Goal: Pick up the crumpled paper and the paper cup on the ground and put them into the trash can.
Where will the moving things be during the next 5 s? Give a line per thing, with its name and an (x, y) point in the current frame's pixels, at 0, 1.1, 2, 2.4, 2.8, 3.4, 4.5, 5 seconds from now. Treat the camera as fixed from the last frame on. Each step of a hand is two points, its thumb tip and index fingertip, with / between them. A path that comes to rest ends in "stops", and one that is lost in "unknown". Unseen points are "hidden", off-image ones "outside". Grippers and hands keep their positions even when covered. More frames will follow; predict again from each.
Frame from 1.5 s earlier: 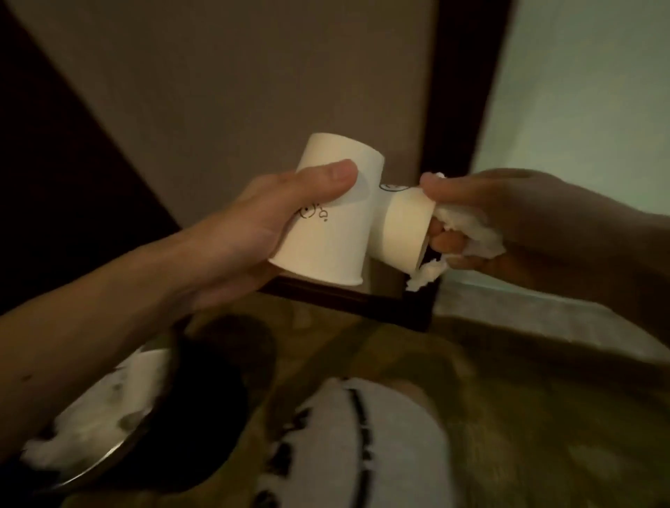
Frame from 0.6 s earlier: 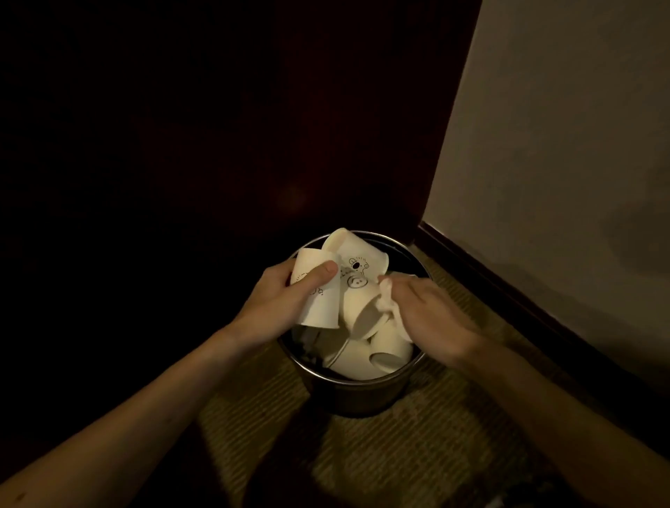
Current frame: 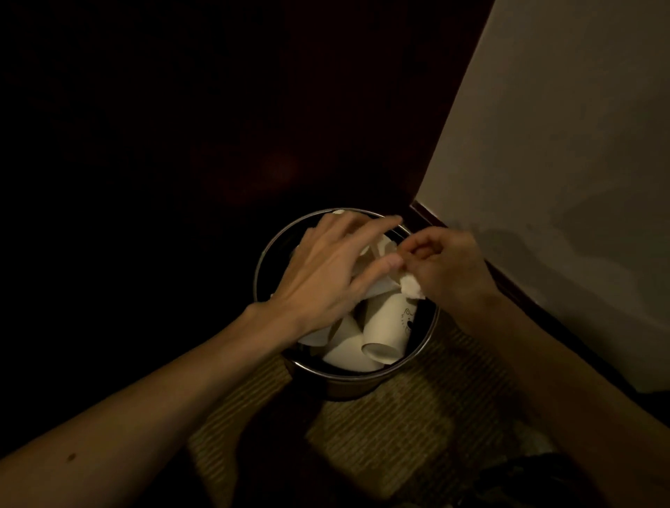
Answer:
crumpled white tissue: (410, 283) (374, 329) stops
left hand: (397, 254)/(395, 216) (385, 338)/(366, 345) outside outside outside outside outside outside
right hand: (393, 254)/(396, 251) (405, 344)/(422, 355) outside outside outside outside outside outside

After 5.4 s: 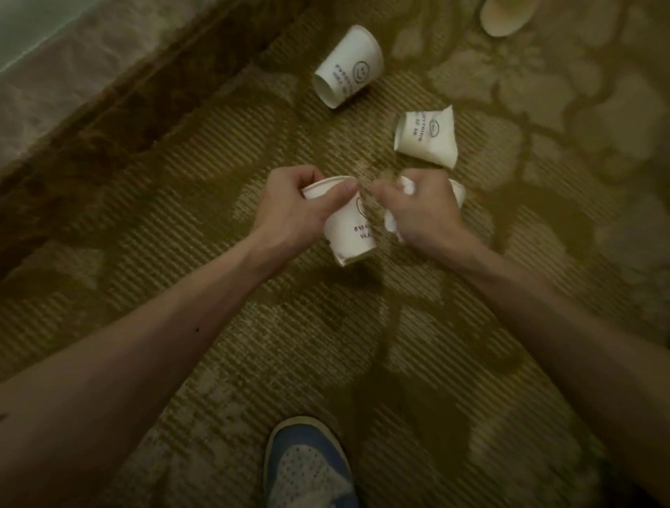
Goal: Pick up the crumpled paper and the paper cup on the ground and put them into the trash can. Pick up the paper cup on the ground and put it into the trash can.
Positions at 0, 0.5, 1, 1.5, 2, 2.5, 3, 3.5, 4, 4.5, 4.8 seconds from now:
dented smiley paper cup: (343, 220) (251, 311) hidden hidden hidden hidden hidden hidden hidden hidden hidden
wad of crumpled white paper: (396, 209) (294, 260) hidden hidden hidden hidden hidden hidden hidden hidden hidden
small crumpled white paper: (396, 209) (293, 261) hidden hidden hidden hidden hidden hidden hidden hidden hidden
white smiley paper cup: (455, 194) (455, 194) (455, 194) (455, 194) (455, 194) (455, 194) (455, 194) (455, 194) (455, 194) (439, 207) (452, 202)
left hand: (352, 183)/(330, 204) (289, 270)/(271, 246) unknown
right hand: (370, 180)/(390, 205) (319, 200)/(259, 238) unknown

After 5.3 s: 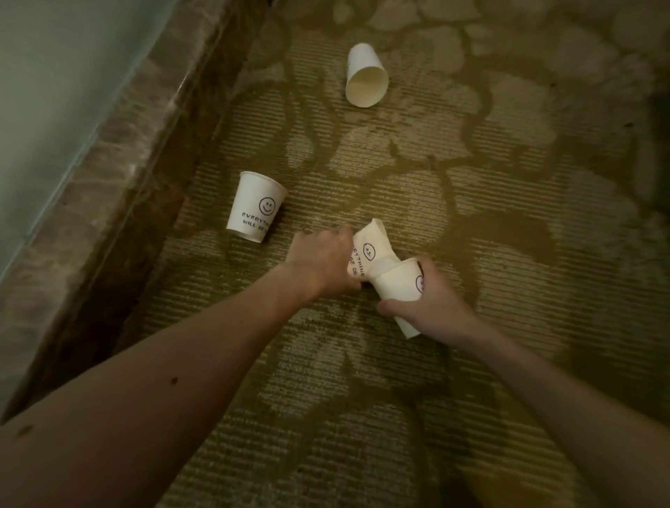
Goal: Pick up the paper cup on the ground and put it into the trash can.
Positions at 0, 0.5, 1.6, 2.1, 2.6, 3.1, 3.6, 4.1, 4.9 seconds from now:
white smiley paper cup: (404, 293) (290, 279) (289, 158) (353, 131) (385, 125) (377, 34) (341, 57) hidden hidden
crushed smiley paper cup: (372, 251) (284, 245) (225, 152) (308, 112) (341, 103) (296, 58) (228, 31) hidden hidden
white smiley paper cup: (256, 206) (256, 206) (263, 212) (308, 187) (336, 175) (312, 137) (252, 129) hidden hidden
paper cup with hand doodle: (365, 75) (365, 75) (365, 75) (365, 75) (365, 75) (395, 39) (304, 126) outside hidden
left hand: (360, 281)/(347, 238) (275, 288)/(251, 245) (246, 152)/(250, 164) (316, 119)/(334, 149) (361, 106)/(358, 138) (317, 56)/(329, 106) (237, 43)/(272, 90) unknown
right hand: (373, 306)/(399, 264) (306, 307)/(326, 243) (275, 154)/(284, 179) (340, 132)/(321, 159) (366, 128)/(359, 152) (379, 22)/(355, 54) (337, 53)/(318, 87) unknown

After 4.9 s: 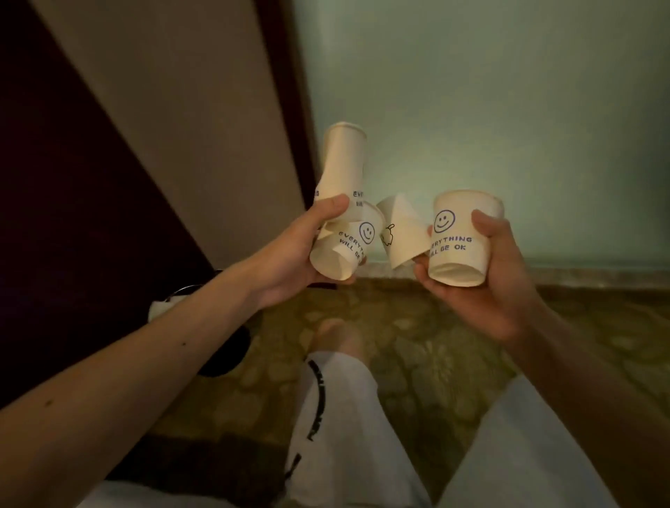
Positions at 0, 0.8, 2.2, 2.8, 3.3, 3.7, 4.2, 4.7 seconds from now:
white smiley paper cup: (463, 238) (193, 279) (195, 273) (178, 266) (170, 287) (159, 276) stops
crushed smiley paper cup: (342, 171) (120, 297) (128, 299) (126, 289) (122, 302) (134, 298) (132, 311) (138, 318)
white smiley paper cup: (348, 242) (145, 318) (156, 304) (153, 290) (146, 302) (153, 301) (183, 312) (194, 323)
paper cup with hand doodle: (403, 230) (194, 295) (196, 298) stops
left hand: (347, 206)/(367, 213) (126, 304)/(149, 303) (133, 294)/(158, 301) (133, 286)/(154, 287) (131, 295)/(150, 300) (138, 289)/(161, 300) (132, 306)/(155, 316) (141, 314)/(157, 325)
right hand: (470, 217)/(433, 216) (189, 270)/(195, 277) (188, 269)/(194, 282) (174, 273)/(182, 264) (166, 286)/(177, 285) (159, 297)/(171, 302) (179, 313)/(182, 320) (183, 319)/(204, 322)

